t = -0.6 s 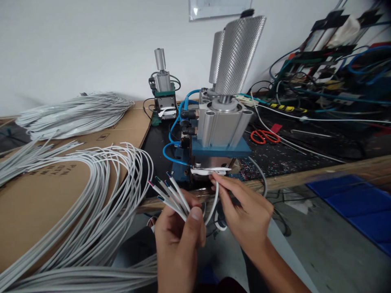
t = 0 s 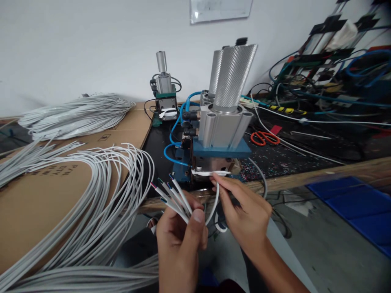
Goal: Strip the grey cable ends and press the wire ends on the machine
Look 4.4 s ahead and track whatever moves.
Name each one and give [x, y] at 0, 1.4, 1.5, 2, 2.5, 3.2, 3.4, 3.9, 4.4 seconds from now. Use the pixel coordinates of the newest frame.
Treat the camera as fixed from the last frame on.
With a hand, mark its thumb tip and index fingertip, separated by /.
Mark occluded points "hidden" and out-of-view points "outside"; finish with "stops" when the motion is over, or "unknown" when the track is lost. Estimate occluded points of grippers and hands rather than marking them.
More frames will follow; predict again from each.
bunch of grey cables: [180, 207] [191, 203] [188, 201] [209, 201] [189, 199] [205, 229] [194, 214] [190, 211] [189, 210]
grey cable: [216, 200] [224, 244] [225, 246] hidden hidden hidden hidden hidden hidden
grey cable: hidden hidden hidden hidden [233, 247] [227, 262] [234, 254] [221, 247] [216, 245]
left hand: [203, 204]/[200, 209] [212, 208]/[215, 217] [204, 203]/[206, 214] [216, 211]/[225, 220] [201, 206]/[213, 217] [221, 254]/[226, 259] [217, 227]/[220, 238] [212, 208]/[210, 222] [212, 213]/[208, 215]
right hand: [221, 186]/[211, 177] [230, 251]/[210, 239] [235, 259]/[209, 244] [268, 253]/[249, 234] [235, 229]/[233, 253] [226, 251]/[237, 275] [225, 228]/[229, 252] [217, 217]/[207, 237] [213, 218]/[203, 239]

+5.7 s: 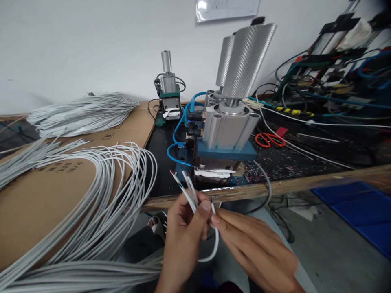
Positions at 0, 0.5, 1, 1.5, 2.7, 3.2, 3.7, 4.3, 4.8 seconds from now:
bunch of grey cables: [191, 197] [184, 206] [181, 210] [181, 212] [184, 205] [216, 200] [197, 198] [207, 216] [212, 239]
grey cable: [217, 233] [220, 203] [218, 198] [218, 199] [229, 220] hidden hidden hidden hidden
grey cable: hidden hidden hidden hidden hidden hidden [252, 228] [250, 254] [231, 262]
left hand: [208, 197]/[209, 202] [204, 205]/[206, 209] [205, 210]/[207, 217] [205, 213]/[208, 218] [202, 212]/[206, 212] [224, 213]/[229, 224] [207, 205]/[217, 213] [234, 225]/[239, 227] [224, 263]/[233, 273]
right hand: [225, 231]/[218, 218] [224, 195]/[217, 189] [223, 186]/[217, 181] [222, 186]/[216, 180] [233, 214]/[232, 206] [266, 245]/[246, 230] [262, 219]/[242, 228] [246, 236]/[244, 262] [230, 271]/[230, 287]

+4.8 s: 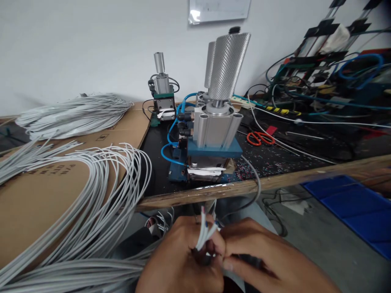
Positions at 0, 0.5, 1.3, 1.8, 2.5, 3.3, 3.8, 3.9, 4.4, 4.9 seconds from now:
bunch of grey cables: [203, 234] [190, 216] [195, 208] [193, 205] [186, 198] [163, 206] [162, 207] [161, 207] [162, 208] [165, 202]
grey cable: [221, 255] [225, 253] [226, 259] [224, 259] [220, 236] [214, 204] [212, 201] [212, 201] [211, 200] [221, 213]
left hand: [214, 256]/[221, 264] [218, 237]/[217, 244] [218, 213]/[216, 220] [217, 211]/[214, 224] [205, 202]/[202, 211] [185, 202]/[183, 199] [181, 207]/[184, 201] [183, 209]/[185, 202] [186, 205]/[183, 201] [188, 204]/[186, 201]
right hand: [220, 263]/[221, 279] [219, 237]/[234, 264] [220, 223]/[222, 256] [218, 222]/[213, 246] [219, 226]/[204, 213] [219, 191]/[208, 181] [215, 186]/[206, 178] [215, 186]/[207, 179] [215, 186]/[206, 178] [223, 199]/[213, 191]

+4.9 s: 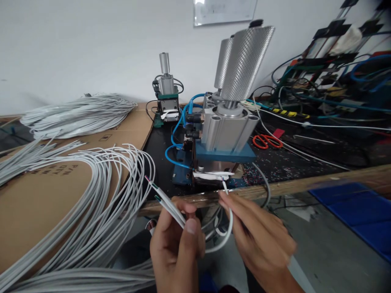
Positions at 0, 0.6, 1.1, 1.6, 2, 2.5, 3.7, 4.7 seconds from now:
bunch of grey cables: [172, 208] [222, 215] [200, 204] [203, 227] [202, 243] [191, 234] [185, 211] [159, 233]
grey cable: hidden hidden [267, 240] [237, 254] [223, 271] [228, 268] [229, 256] [221, 207]
left hand: [196, 212]/[194, 208] [227, 222]/[229, 233] [212, 221]/[223, 230] [234, 240]/[234, 250] [214, 267]/[221, 276] [226, 260]/[219, 265] [215, 215]/[211, 222] [195, 221]/[193, 228]
right hand: [231, 205]/[221, 197] [257, 250]/[242, 233] [276, 236]/[259, 242] [240, 251]/[238, 281] [227, 263]/[227, 284] [228, 257]/[230, 281] [230, 245]/[215, 239] [223, 192]/[215, 184]

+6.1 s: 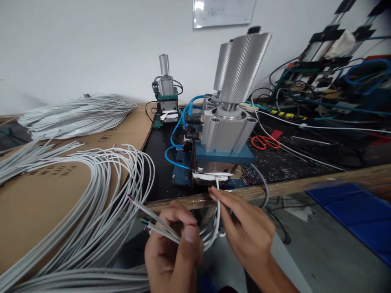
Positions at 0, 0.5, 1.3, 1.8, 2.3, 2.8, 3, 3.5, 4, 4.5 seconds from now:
bunch of grey cables: [163, 227] [191, 216] [236, 218] [198, 212] [186, 215] [188, 213] [192, 209] [192, 210] [192, 207] [189, 206]
grey cable: [218, 210] [228, 245] hidden hidden hidden hidden hidden hidden hidden hidden
grey cable: hidden hidden hidden [226, 257] [222, 260] [217, 263] [218, 262] [218, 258] [216, 259] [217, 239]
left hand: [194, 218]/[195, 222] [220, 220]/[222, 216] [241, 231]/[256, 253] [228, 227]/[231, 234] [214, 229]/[213, 242] [216, 214]/[212, 227] [221, 222]/[220, 223] [220, 220]/[217, 225] [218, 216]/[217, 220] [215, 212]/[212, 219]
right hand: [223, 200]/[209, 192] [229, 256]/[212, 244] [246, 231]/[235, 217] [225, 234]/[229, 265] [219, 233]/[224, 259] [217, 227]/[215, 259] [219, 225]/[217, 256] [218, 226]/[214, 251] [218, 225]/[211, 249] [220, 228]/[211, 231]

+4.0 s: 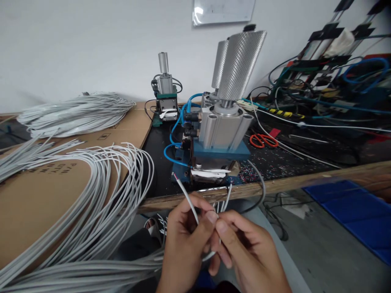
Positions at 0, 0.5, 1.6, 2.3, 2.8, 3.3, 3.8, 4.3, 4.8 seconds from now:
bunch of grey cables: [190, 203] [187, 201] [190, 194] [159, 216] [165, 230] [166, 235] [162, 236] [178, 200] [181, 204]
grey cable: [213, 251] [214, 232] [214, 237] [211, 207] [210, 201] [209, 199] [210, 199] [214, 229] [213, 235]
left hand: [215, 210]/[214, 215] [212, 207]/[209, 214] [207, 201]/[208, 208] [186, 214]/[197, 225] [207, 245]/[214, 234] [207, 246]/[214, 238] [201, 245]/[212, 240] [205, 206]/[208, 199] [210, 212]/[212, 216]
right hand: [214, 219]/[208, 242] [217, 222]/[208, 225] [217, 230]/[203, 229] [217, 201]/[207, 193] [216, 191]/[207, 182] [216, 187]/[209, 177] [216, 187]/[208, 178] [223, 233]/[202, 232] [220, 235]/[203, 235]

